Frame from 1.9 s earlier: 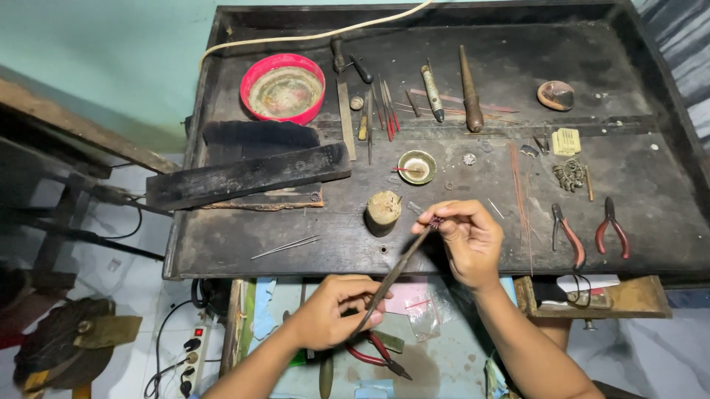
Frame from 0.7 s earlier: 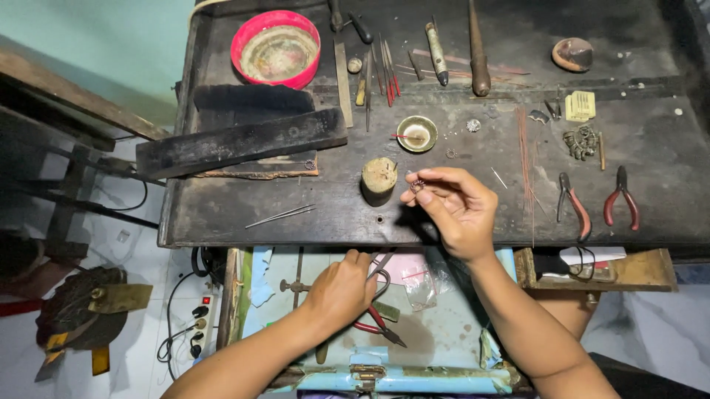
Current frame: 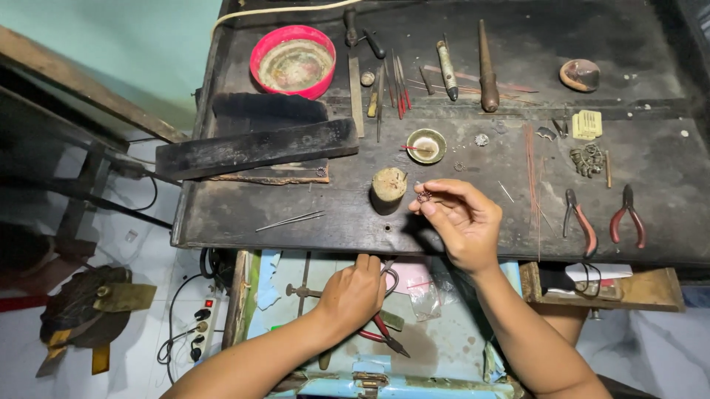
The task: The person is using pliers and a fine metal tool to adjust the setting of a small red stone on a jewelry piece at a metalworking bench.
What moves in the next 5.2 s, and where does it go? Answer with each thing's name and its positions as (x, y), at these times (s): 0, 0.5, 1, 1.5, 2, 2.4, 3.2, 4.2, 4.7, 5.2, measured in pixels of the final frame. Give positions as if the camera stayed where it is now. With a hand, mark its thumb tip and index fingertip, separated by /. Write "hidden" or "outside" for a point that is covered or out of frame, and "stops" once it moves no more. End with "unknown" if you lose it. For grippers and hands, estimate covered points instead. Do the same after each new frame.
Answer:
small copper jewelry setting: (423, 197) (416, 202) (424, 198) (425, 195) (423, 199) (421, 200) (419, 204) (411, 217) (411, 224) (412, 225)
red-handled pliers: (384, 336) (384, 336) (384, 336) (391, 341) (399, 333) (403, 344) (382, 239) (384, 253) stops
left hand: (379, 274)/(372, 275) (363, 282)/(375, 281) (327, 225)/(330, 218) (381, 325)/(385, 328) (385, 342)/(390, 331) (395, 339)/(394, 334) (384, 240)/(402, 233) (388, 254)/(406, 253) (391, 260)/(400, 262) (390, 259)/(398, 264)
right hand: (425, 207)/(428, 190) (417, 213)/(419, 196) (423, 209)/(431, 191) (425, 207)/(431, 191) (422, 211)/(428, 194) (422, 213)/(430, 189) (419, 216)/(425, 200) (413, 223)/(415, 212) (412, 228)/(416, 220) (412, 232)/(422, 225)

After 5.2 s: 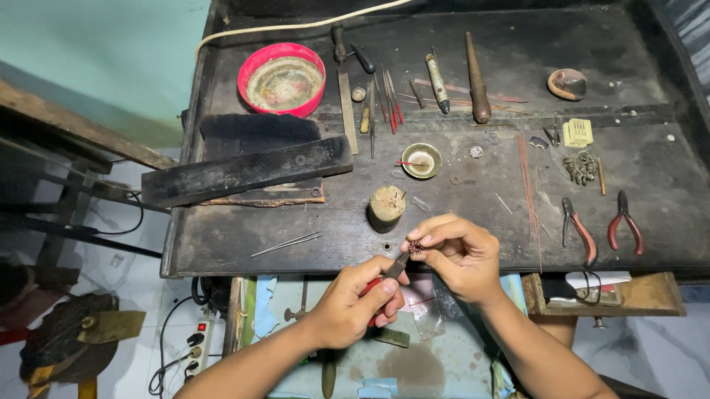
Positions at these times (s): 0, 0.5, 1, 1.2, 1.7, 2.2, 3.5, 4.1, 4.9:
left hand: (395, 284)/(403, 288) (398, 283)/(410, 283) (392, 280)/(396, 286) (395, 281)/(393, 292) (395, 284)/(391, 296) (391, 284)/(393, 293) (395, 286)/(391, 300) (393, 284)/(401, 290) (393, 283)/(393, 295)
right hand: (415, 254)/(425, 247) (417, 246)/(416, 240) (411, 252)/(404, 237) (409, 251)/(410, 242) (416, 245)/(408, 241) (420, 244)/(416, 234) (420, 248)/(408, 238) (417, 246)/(406, 234) (416, 250)/(410, 239)

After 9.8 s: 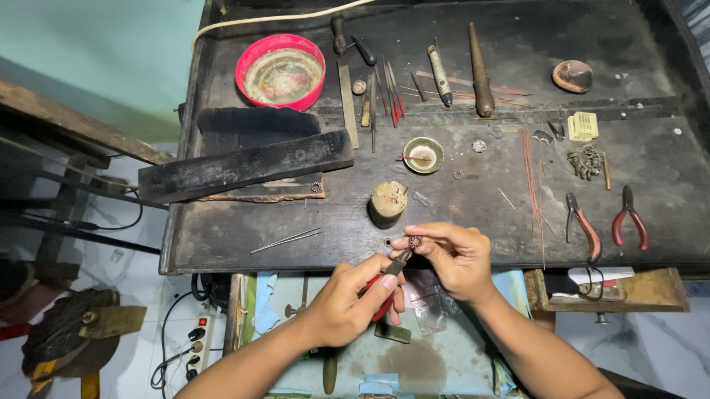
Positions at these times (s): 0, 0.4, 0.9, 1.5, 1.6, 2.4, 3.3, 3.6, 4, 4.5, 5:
small copper jewelry setting: (415, 242) (414, 242) (414, 245) (414, 244) (412, 243) (412, 245) (415, 253) (417, 260) (416, 264) (410, 281) (395, 336)
red-handled pliers: (388, 275) (388, 273) (388, 275) (389, 274) (389, 274) (389, 275) (388, 280) (389, 289) (385, 295) (374, 311) (377, 358)
left hand: (393, 278)/(397, 289) (392, 277)/(392, 292) (394, 279)/(386, 298) (394, 278)/(387, 296) (395, 279)/(386, 296) (396, 280)/(385, 300) (395, 285)/(390, 302) (392, 291)/(395, 306) (384, 295)/(385, 315) (371, 308)/(368, 326) (377, 346)/(368, 365)
right hand: (417, 244)/(408, 230) (414, 245)/(406, 229) (417, 247)/(412, 239) (417, 246)/(413, 237) (418, 243)/(407, 234) (419, 243)/(409, 236) (417, 259)/(429, 254) (417, 265)/(430, 258) (414, 267)/(429, 259) (407, 277)/(415, 273) (390, 321)/(387, 324)

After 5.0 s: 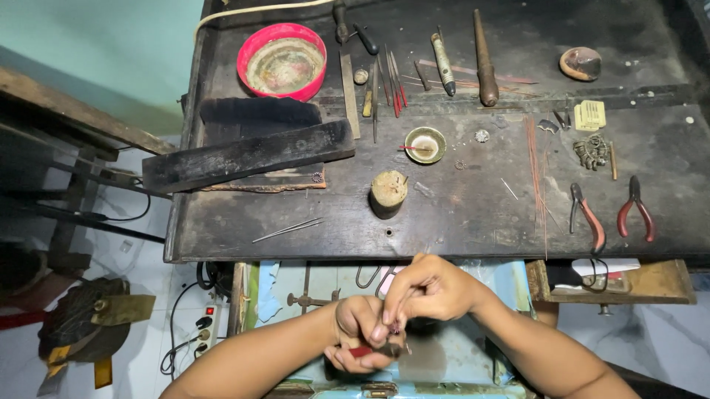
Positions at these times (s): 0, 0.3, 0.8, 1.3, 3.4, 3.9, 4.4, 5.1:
small copper jewelry setting: (395, 328) (417, 264) (426, 242) (424, 222) (406, 234) (421, 229) (406, 227) (413, 227)
red-handled pliers: (377, 350) (383, 332) (395, 295) (388, 267) (389, 263) hidden hidden (391, 254)
left hand: (376, 338)/(368, 357) (383, 334)/(377, 350) (395, 297)/(400, 313) (389, 268)/(400, 279) (391, 272)/(392, 286) unknown
right hand: (389, 314)/(387, 316) (415, 262)/(413, 254) (430, 247)/(418, 234) (428, 227)/(417, 213) (670, 165)/(693, 139) (414, 239)/(411, 220) (409, 232)/(410, 216) (417, 233)/(434, 234)

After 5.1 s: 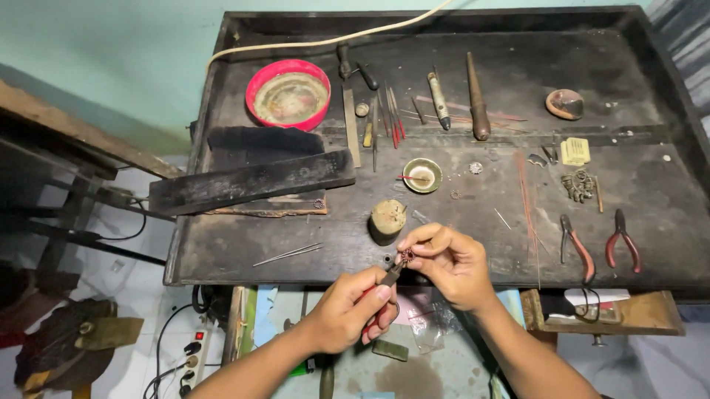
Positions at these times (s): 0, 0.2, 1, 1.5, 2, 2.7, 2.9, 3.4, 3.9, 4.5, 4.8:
left hand: (390, 289)/(386, 305) (388, 292)/(383, 308) (388, 292)/(396, 300) (386, 289)/(397, 296) (387, 289)/(387, 298) (387, 290)/(386, 302) (388, 291)/(394, 298) (388, 292)/(396, 299) (387, 290)/(395, 297) (386, 290)/(384, 305) (388, 292)/(386, 307)
right hand: (411, 261)/(427, 262) (408, 258)/(422, 263) (410, 255)/(425, 261) (410, 257)/(422, 257) (407, 258)/(404, 238) (412, 256)/(402, 244) (411, 256)/(400, 244) (409, 255)/(397, 245) (407, 254)/(395, 244) (405, 262)/(402, 249) (408, 258)/(398, 251)

